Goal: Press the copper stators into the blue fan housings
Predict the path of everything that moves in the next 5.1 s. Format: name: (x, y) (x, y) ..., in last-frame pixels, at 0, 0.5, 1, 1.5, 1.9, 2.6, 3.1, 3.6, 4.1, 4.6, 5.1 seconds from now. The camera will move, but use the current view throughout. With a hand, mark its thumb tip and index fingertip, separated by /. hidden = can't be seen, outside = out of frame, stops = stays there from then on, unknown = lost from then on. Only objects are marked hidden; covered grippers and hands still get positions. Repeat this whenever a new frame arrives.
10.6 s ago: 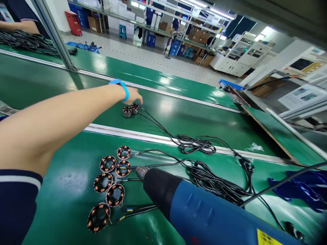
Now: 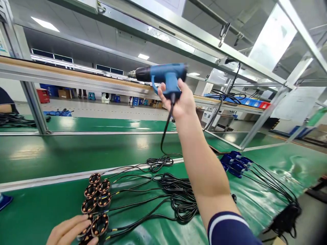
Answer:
copper stator ring: (100, 224) (100, 224) (100, 224) (104, 221) outside outside stops
copper stator ring: (85, 229) (85, 229) (85, 229) (85, 229) (85, 229) (89, 224) (90, 233) (88, 235) stops
copper stator ring: (104, 199) (104, 199) (104, 199) (104, 199) (104, 199) (104, 199) (104, 199) (108, 202) (106, 215) (106, 218) (104, 219)
copper stator ring: (89, 206) (89, 206) (89, 206) (89, 206) (89, 206) (89, 206) (89, 206) (89, 206) (89, 206) (89, 206) (96, 204)
right hand: (180, 77)/(171, 79) (119, 222)/(112, 229) outside (115, 220)/(113, 235) (111, 229)/(113, 237) (106, 213)/(104, 222) (115, 205)/(113, 209) (123, 196)/(120, 197) (117, 208)/(116, 217) (119, 203)/(119, 210) (110, 194)/(106, 203)

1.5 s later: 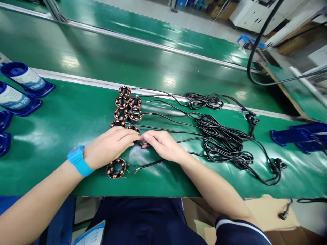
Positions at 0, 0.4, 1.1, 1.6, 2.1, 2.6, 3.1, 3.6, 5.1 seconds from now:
copper stator ring: (133, 131) (129, 147) (125, 151) stops
copper stator ring: (118, 126) (118, 126) (120, 127) (121, 134) stops
copper stator ring: (135, 115) (135, 115) (135, 115) (135, 115) (136, 117) (135, 126) (134, 128) stops
copper stator ring: (121, 114) (121, 114) (121, 114) (121, 114) (121, 114) (121, 114) (121, 114) (124, 114) (119, 120)
left hand: (131, 144)/(139, 139) (125, 156)/(133, 154) (120, 137)/(125, 132) (120, 139)/(130, 138) (133, 126)/(137, 124) (128, 132)/(141, 132) (122, 133)/(144, 132) (122, 121)/(126, 118) unknown
right hand: (145, 135)/(142, 143) (140, 140)/(142, 145) (135, 125)/(132, 131) (145, 122)/(142, 124) (155, 116)/(150, 117) (146, 125)/(144, 131) (148, 121)/(147, 126) (139, 110)/(134, 117) (149, 98)/(146, 101)

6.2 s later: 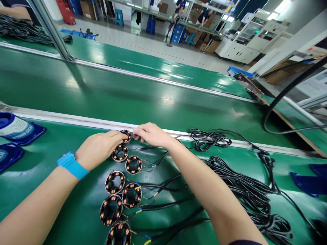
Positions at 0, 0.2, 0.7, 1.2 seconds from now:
right hand: (134, 128)/(135, 136) (135, 129)/(135, 132) (174, 127)/(170, 116) (226, 146)/(220, 139)

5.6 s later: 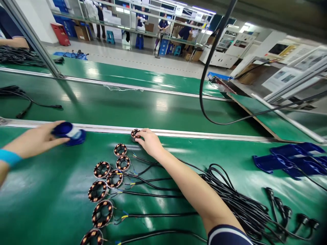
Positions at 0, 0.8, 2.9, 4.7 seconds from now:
blue fan housing: hidden (140, 145) (201, 145) (201, 145)
blue fan housing: hidden hidden (96, 143) (181, 147)
right hand: (136, 140)/(135, 136) (147, 140)/(143, 137) (129, 157)/(121, 150) (120, 164)/(121, 164)

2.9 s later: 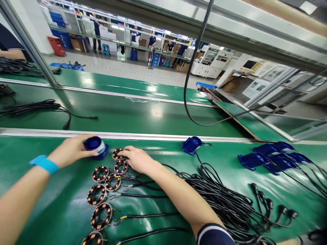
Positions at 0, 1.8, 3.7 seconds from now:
blue fan housing: (96, 147) (174, 148) (174, 148)
blue fan housing: hidden (42, 167) (158, 146)
left hand: (100, 151)/(95, 137) (64, 162)/(60, 147) (29, 180)/(19, 167)
right hand: (127, 161)/(118, 154) (118, 167)/(119, 168) (89, 188)/(101, 179)

